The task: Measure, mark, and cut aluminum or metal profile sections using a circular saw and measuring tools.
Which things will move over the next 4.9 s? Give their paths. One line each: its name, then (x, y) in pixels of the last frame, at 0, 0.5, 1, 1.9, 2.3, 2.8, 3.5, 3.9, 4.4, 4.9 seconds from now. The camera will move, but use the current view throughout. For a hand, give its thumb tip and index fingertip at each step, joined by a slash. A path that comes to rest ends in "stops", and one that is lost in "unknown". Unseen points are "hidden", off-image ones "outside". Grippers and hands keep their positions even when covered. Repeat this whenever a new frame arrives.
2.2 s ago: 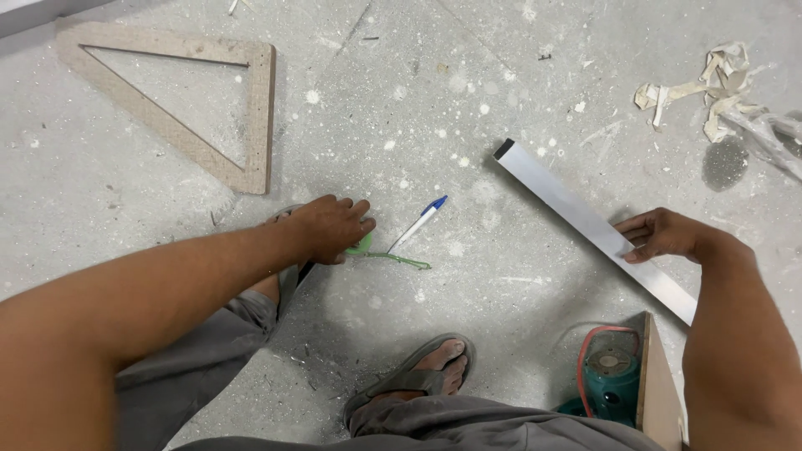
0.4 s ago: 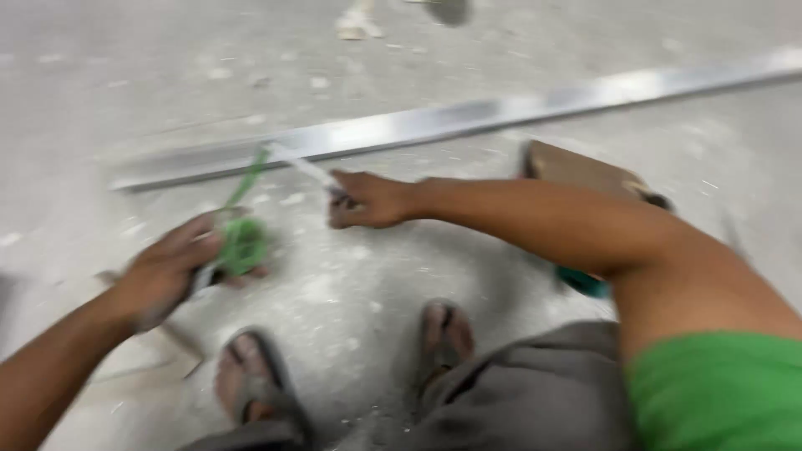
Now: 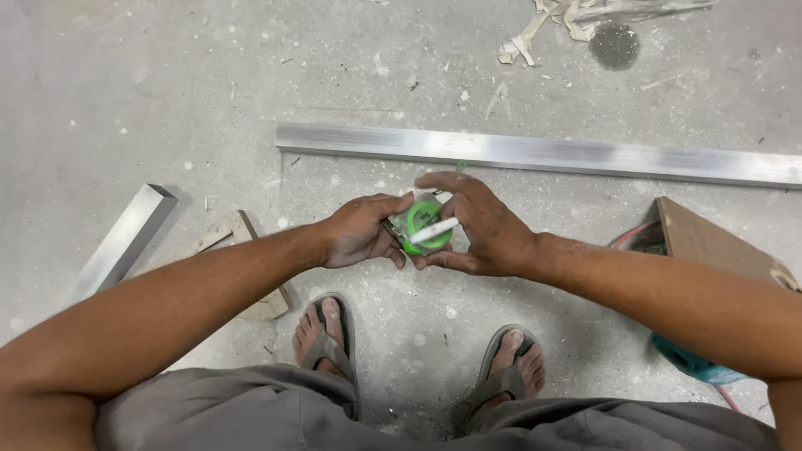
green tape measure: (424, 225) (452, 222) (616, 172) (621, 170) (601, 178) (598, 186) (590, 167) (582, 157) (640, 158) (640, 158)
white pen with blue cap: (435, 229) (433, 176) (608, 135) (610, 134) (586, 144) (582, 154) (560, 155) (564, 165) (475, 82) (510, 117)
left hand: (407, 192)/(432, 217) (432, 200)/(432, 223) (273, 148)/(270, 161) (314, 156)/(313, 144) (249, 161)/(244, 139) (484, 215)/(488, 209) (532, 241)/(523, 207) (537, 231)/(533, 210) (564, 255)/(559, 215) (556, 235)/(557, 225)
right hand: (429, 267)/(439, 216) (431, 239)/(456, 214) (588, 174)/(623, 172) (595, 169)/(630, 163) (579, 181)/(608, 176) (579, 188)/(600, 174) (575, 180)/(593, 163) (595, 164)/(578, 154) (481, 109)/(481, 71) (495, 117)/(511, 114)

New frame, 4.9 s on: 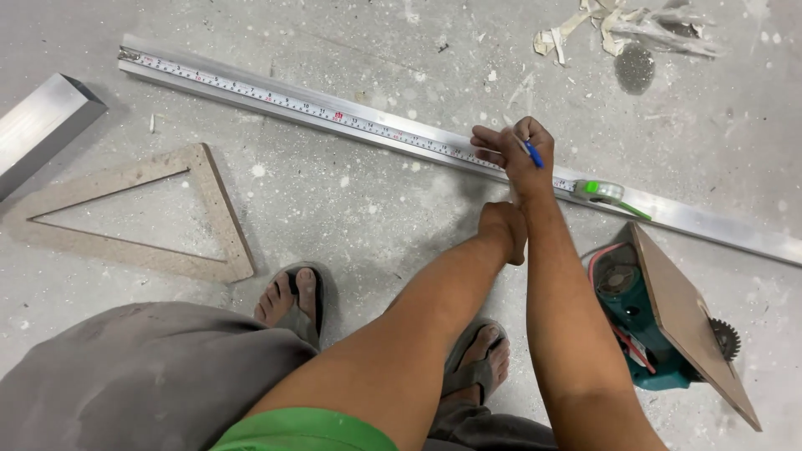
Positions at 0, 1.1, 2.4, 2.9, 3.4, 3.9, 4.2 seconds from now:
green tape measure: (599, 190) (599, 190) (599, 190) (599, 190) (599, 190) (599, 190) (589, 215)
white pen with blue cap: (525, 144) (491, 148) (488, 151) (485, 151) (480, 150) (628, 193) (595, 203)
left hand: (510, 253)/(509, 241) (510, 233)/(523, 211) (501, 232)/(519, 224) (505, 236)/(519, 227) (499, 235)/(514, 225) (508, 253)/(516, 239) (483, 193)/(502, 172)
right hand: (503, 133)/(513, 130) (454, 151)/(457, 143) (452, 153)/(459, 149) (450, 154)/(456, 149) (447, 153)/(453, 148) (607, 180)/(616, 191) (569, 197)/(591, 204)

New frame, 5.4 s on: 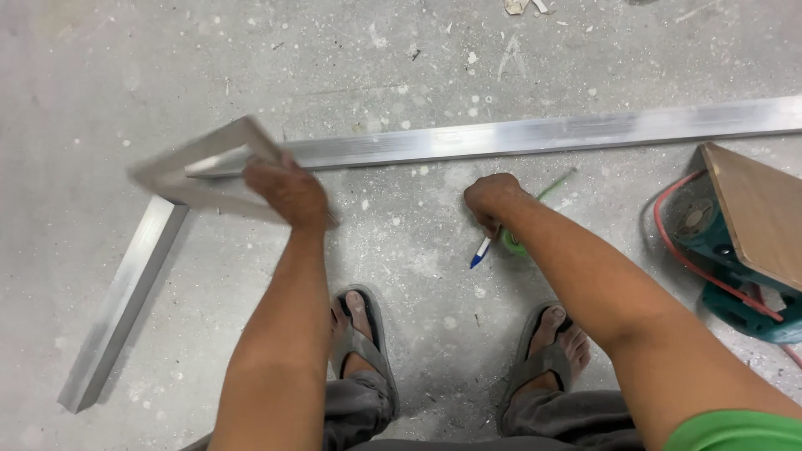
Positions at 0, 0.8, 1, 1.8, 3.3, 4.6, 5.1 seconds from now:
long aluminum profile: (551, 133) (550, 136) (549, 136) (619, 143) stops
green tape measure: (514, 241) hidden hidden (465, 264) stops
white pen with blue cap: (484, 247) (440, 251) stops
beige triangular set square: (238, 173) (386, 101) (386, 101) (380, 105) (399, 113) stops
teal circular saw with wooden base: (739, 244) (739, 244) (739, 244) (739, 244) (733, 217) (520, 156) (575, 131)
left hand: (283, 158)/(259, 159) (392, 173)/(394, 147) (392, 171)/(394, 148) (395, 181)/(404, 126) (418, 163)/(434, 124) (407, 157)/(421, 119) (371, 160)/(356, 155)
right hand: (493, 239)/(491, 222) (449, 184)/(436, 147) (448, 181)/(434, 147) (487, 243)/(497, 231) outside (498, 179)/(508, 164) (489, 139)/(524, 98)

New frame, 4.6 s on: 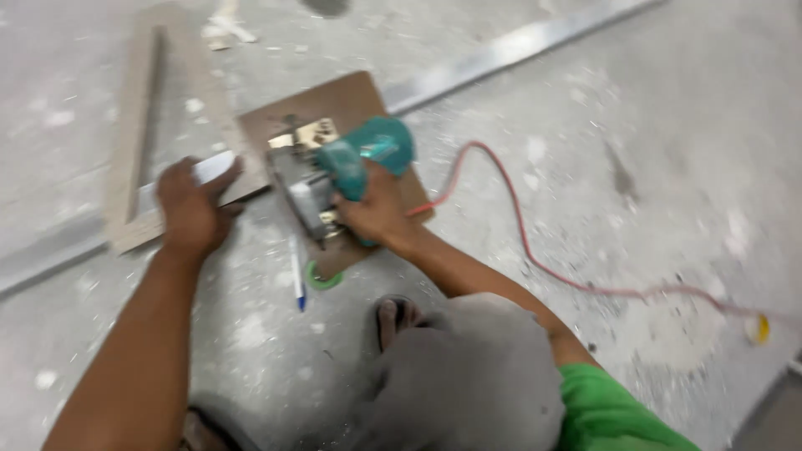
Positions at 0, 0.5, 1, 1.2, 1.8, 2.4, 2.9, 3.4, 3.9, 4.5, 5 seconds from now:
white pen with blue cap: (297, 273) (297, 273) (297, 273) (297, 273) (297, 273) (297, 273) (327, 297) (339, 298) (332, 170) (327, 194) (333, 208)
teal circular saw with wooden base: (338, 169) (352, 132) (349, 102) (331, 82) (540, 148) (562, 209) stops
left hand: (240, 212)/(237, 170) (204, 231)/(183, 233) (282, 225)/(268, 183) (285, 237)/(284, 192) (282, 228)/(281, 183) (283, 235)/(281, 192) stops
right hand: (335, 196)/(337, 180) (310, 165)/(323, 120) (297, 114)/(309, 90) (302, 86)/(310, 50) (591, 186)/(584, 158) (516, 290)/(516, 285) (337, 317)/(328, 316) (324, 310)/(320, 306) (332, 175)/(330, 165) (319, 198)/(313, 189) (324, 208)/(320, 202)

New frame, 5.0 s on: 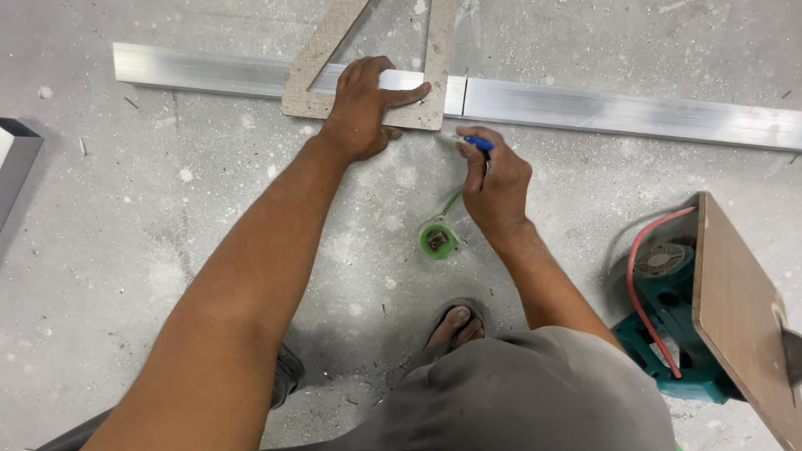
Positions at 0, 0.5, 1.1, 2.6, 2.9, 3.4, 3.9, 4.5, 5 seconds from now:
white pen with blue cap: (467, 142) (450, 153) (448, 204) (428, 226) (432, 213) (486, 140) (469, 131) (475, 123) (468, 182)
beige triangular set square: (385, 48) (385, 48) (385, 48) (397, 66) (393, 58) stops
left hand: (400, 140)/(428, 93) (390, 147)/(415, 99) (395, 124)/(428, 76) (418, 152)/(427, 117) (419, 150)/(425, 114) (419, 154)/(422, 119) (418, 155)/(421, 121) (416, 153)/(421, 118) (415, 155)/(418, 112)
right hand: (468, 136)/(468, 127) (453, 155)/(451, 148) (459, 210)/(455, 209) (439, 219)/(434, 217) (449, 204)/(442, 203) (495, 136)/(497, 129) (473, 130)/(483, 128) (480, 123)/(492, 123) (477, 183)/(482, 180)

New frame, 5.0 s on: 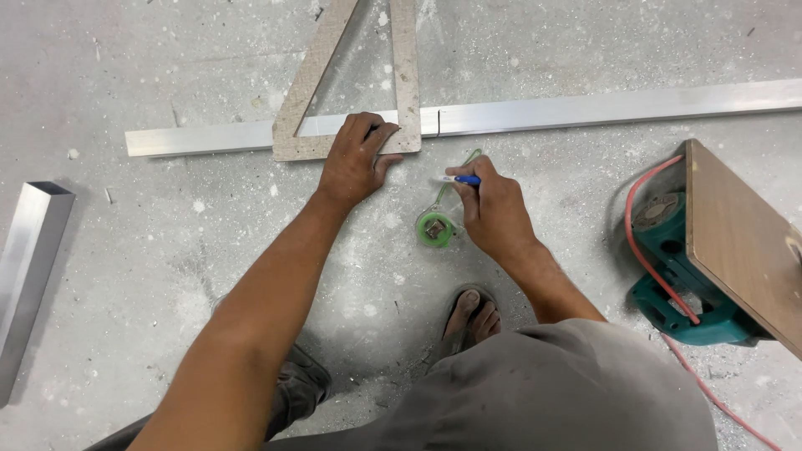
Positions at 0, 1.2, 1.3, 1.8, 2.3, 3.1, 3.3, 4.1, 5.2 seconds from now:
white pen with blue cap: (456, 179) (430, 232) (429, 228) (465, 171) (450, 152) (441, 162) (432, 209) (410, 266) (410, 266)
beige triangular set square: (361, 78) (370, 95) stops
teal circular saw with wooden base: (712, 251) (712, 251) (712, 251) (712, 251) (712, 251) (712, 251) (712, 251) (728, 271) (522, 228)
left hand: (399, 163)/(393, 123) (401, 177)/(399, 143) (402, 177)/(399, 144) (404, 178)/(398, 147) (405, 179)/(399, 147) (405, 180)/(398, 148) (404, 179)/(398, 147) (421, 171)/(422, 109) (422, 181)/(426, 135)
right hand: (457, 184)/(462, 179) (443, 219)/(443, 223) (443, 215)/(443, 218) (474, 168)/(467, 164) (445, 162)/(447, 145) (437, 172)/(435, 159) (430, 210)/(430, 201) (679, 367)/(666, 353) (522, 264)/(532, 233)

